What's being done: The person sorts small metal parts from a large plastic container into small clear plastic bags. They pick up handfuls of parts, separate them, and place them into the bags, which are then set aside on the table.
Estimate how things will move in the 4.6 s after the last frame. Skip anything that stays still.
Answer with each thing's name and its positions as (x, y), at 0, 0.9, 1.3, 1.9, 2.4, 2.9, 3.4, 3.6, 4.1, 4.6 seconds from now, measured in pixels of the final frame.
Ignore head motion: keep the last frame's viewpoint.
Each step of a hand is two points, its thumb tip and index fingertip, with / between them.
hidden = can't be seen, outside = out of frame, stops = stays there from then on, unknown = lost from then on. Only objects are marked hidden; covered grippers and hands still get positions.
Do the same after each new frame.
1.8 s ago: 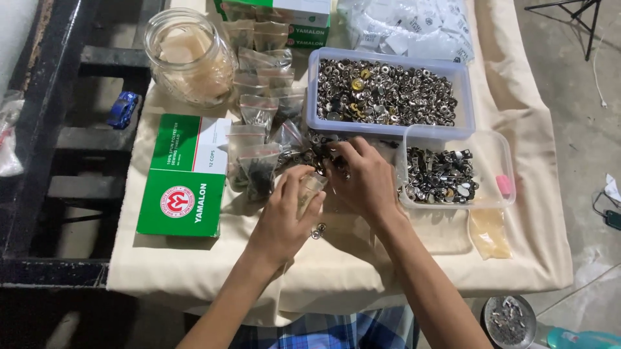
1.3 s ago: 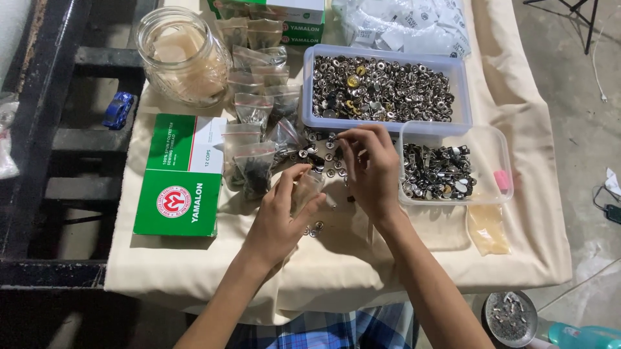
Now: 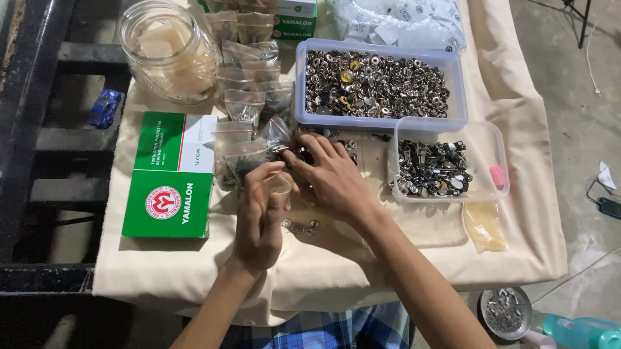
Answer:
small clear plastic zip bag: (277, 189) (279, 185) (309, 187) (318, 162) (281, 159) (278, 157) (281, 159) (285, 158) (310, 159) (307, 158)
left hand: (272, 197)/(281, 165) (282, 197)/(276, 157) (332, 194)/(312, 157) (329, 180)/(316, 141) (275, 161)/(276, 138) (269, 162)/(276, 143) (273, 165)/(281, 141) (283, 160)/(290, 139) (309, 162)/(315, 151) (307, 161)/(312, 147)
right hand: (299, 185)/(287, 156) (308, 165)/(313, 160) (333, 140)/(331, 136) (347, 132)/(345, 133) (320, 179)/(325, 175) (303, 241)/(299, 228) (310, 236)/(299, 222) (341, 192)/(331, 179) (340, 188)/(353, 186) (329, 194)/(334, 176)

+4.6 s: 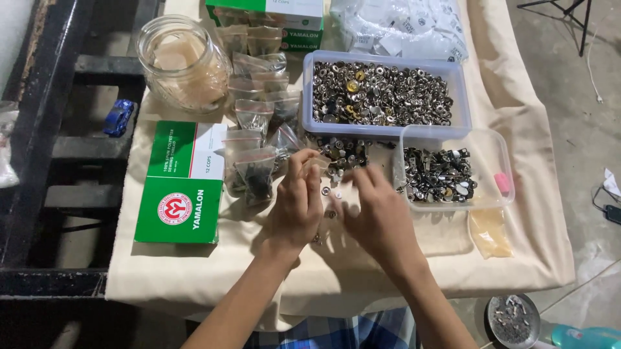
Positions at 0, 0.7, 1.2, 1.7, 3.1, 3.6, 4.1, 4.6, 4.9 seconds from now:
small clear plastic zip bag: (315, 166) (316, 164) (321, 164) (320, 163) (314, 160) (316, 164) (327, 171) (320, 161) (317, 160)
left hand: (315, 169)/(319, 155) (319, 161)/(323, 156) (318, 164)/(325, 157) (320, 163)/(322, 156) (317, 161)/(317, 154) (335, 166)/(316, 146) (345, 183)/(332, 155) (323, 163)/(323, 154) (317, 160)/(321, 152)
right hand: (336, 201)/(341, 183) (345, 168)/(351, 148) (360, 167)/(350, 152) (355, 167)/(356, 155) (342, 189)/(346, 166) (356, 169)/(357, 163) (357, 167)/(347, 155) (345, 183)/(350, 174) (346, 173)/(348, 156)

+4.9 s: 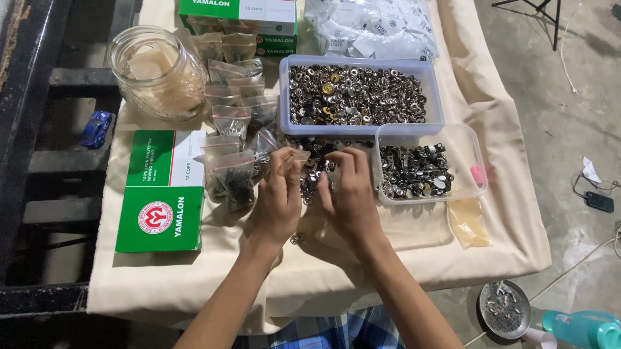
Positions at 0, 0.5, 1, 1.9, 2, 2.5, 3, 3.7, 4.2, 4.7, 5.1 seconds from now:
small clear plastic zip bag: (295, 161) (290, 157) (281, 165) (288, 176) (289, 175) (283, 176) (308, 180) (301, 167) (316, 148) (305, 147) (311, 149)
left hand: (294, 161)/(299, 154) (284, 159)/(290, 152) (269, 159)/(280, 157) (314, 175)/(286, 163) (313, 180)/(282, 162) (297, 169)/(286, 160) (322, 181)/(314, 165) (310, 163)/(305, 156) (319, 145)/(318, 146) (318, 143)/(312, 136) (325, 162)/(323, 133)
right hand: (325, 173)/(327, 156) (306, 174)/(316, 140) (307, 174)/(308, 155) (324, 176)/(325, 172) (329, 177)/(328, 169) (315, 189)/(313, 183) (344, 163)/(340, 156) (316, 173)/(331, 146) (336, 161)/(331, 152) (314, 181)/(326, 174) (347, 164)/(338, 147)

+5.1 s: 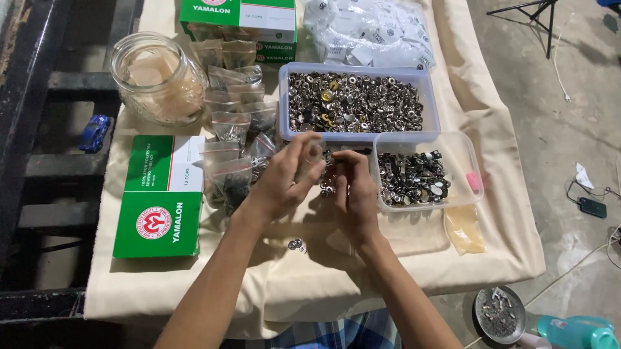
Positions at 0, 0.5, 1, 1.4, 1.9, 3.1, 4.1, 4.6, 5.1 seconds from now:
small clear plastic zip bag: (310, 156) (317, 169) (309, 156) (309, 151) (301, 147) (308, 159) (297, 160) stops
left hand: (324, 169)/(322, 139) (334, 184)/(332, 151) (312, 153)/(314, 148) (312, 149)/(316, 149) (306, 144)/(310, 140) (313, 151)/(312, 152) (310, 149)/(305, 148) stops
right hand: (345, 170)/(337, 154) (343, 164)/(333, 155) (314, 181)/(332, 153) (321, 175)/(332, 156) (339, 164)/(329, 146) (338, 172)/(339, 150) (306, 195)/(325, 162) (325, 168)/(325, 160) (319, 157)/(319, 146)

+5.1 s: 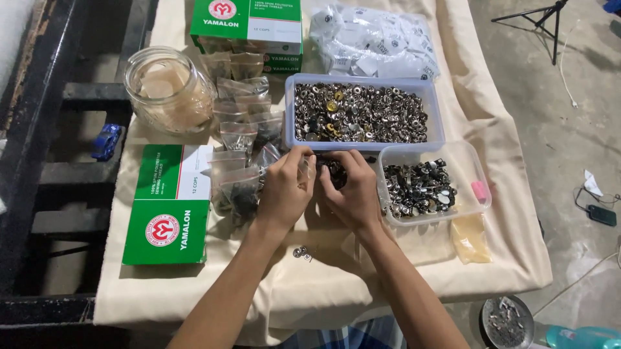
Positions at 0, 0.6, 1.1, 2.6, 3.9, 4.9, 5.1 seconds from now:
small clear plastic zip bag: (306, 169) (309, 174) (313, 177) (308, 164) (313, 176) stops
left hand: (313, 156)/(313, 157) (310, 164)/(312, 161) (311, 167)/(316, 163) (308, 156)/(318, 153) (322, 168)/(319, 159) (315, 173)/(320, 162) (323, 170)/(325, 156)
right hand: (324, 166)/(324, 155) (323, 177)/(321, 155) (337, 202)/(346, 186) (336, 198)/(341, 173) (336, 171)/(330, 163) (329, 178)/(329, 162) (330, 177)/(329, 160)

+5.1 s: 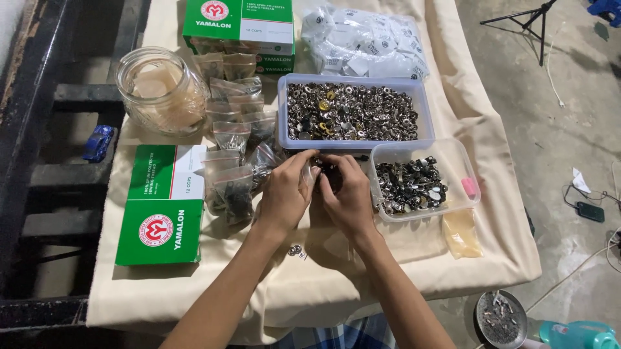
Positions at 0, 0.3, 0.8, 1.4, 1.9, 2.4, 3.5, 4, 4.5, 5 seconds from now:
small clear plastic zip bag: (310, 174) (305, 175) (303, 174) (304, 172) (296, 169) (297, 178) (293, 167) (290, 166) (306, 179) (308, 178)
left hand: (316, 168)/(317, 155) (314, 167)/(315, 156) (307, 165)/(312, 157) (309, 161)/(313, 157) (309, 157)/(315, 151) (310, 166)/(309, 161) (311, 153)/(310, 156) (308, 153)/(308, 154) (302, 172)/(308, 165) (312, 176)/(312, 165)
right hand: (323, 175)/(321, 158) (326, 170)/(322, 156) (330, 172)/(329, 154) (334, 169)/(325, 158) (324, 167)/(322, 157) (329, 176)/(325, 164) (317, 173)/(320, 162) (329, 171)/(325, 158) stops

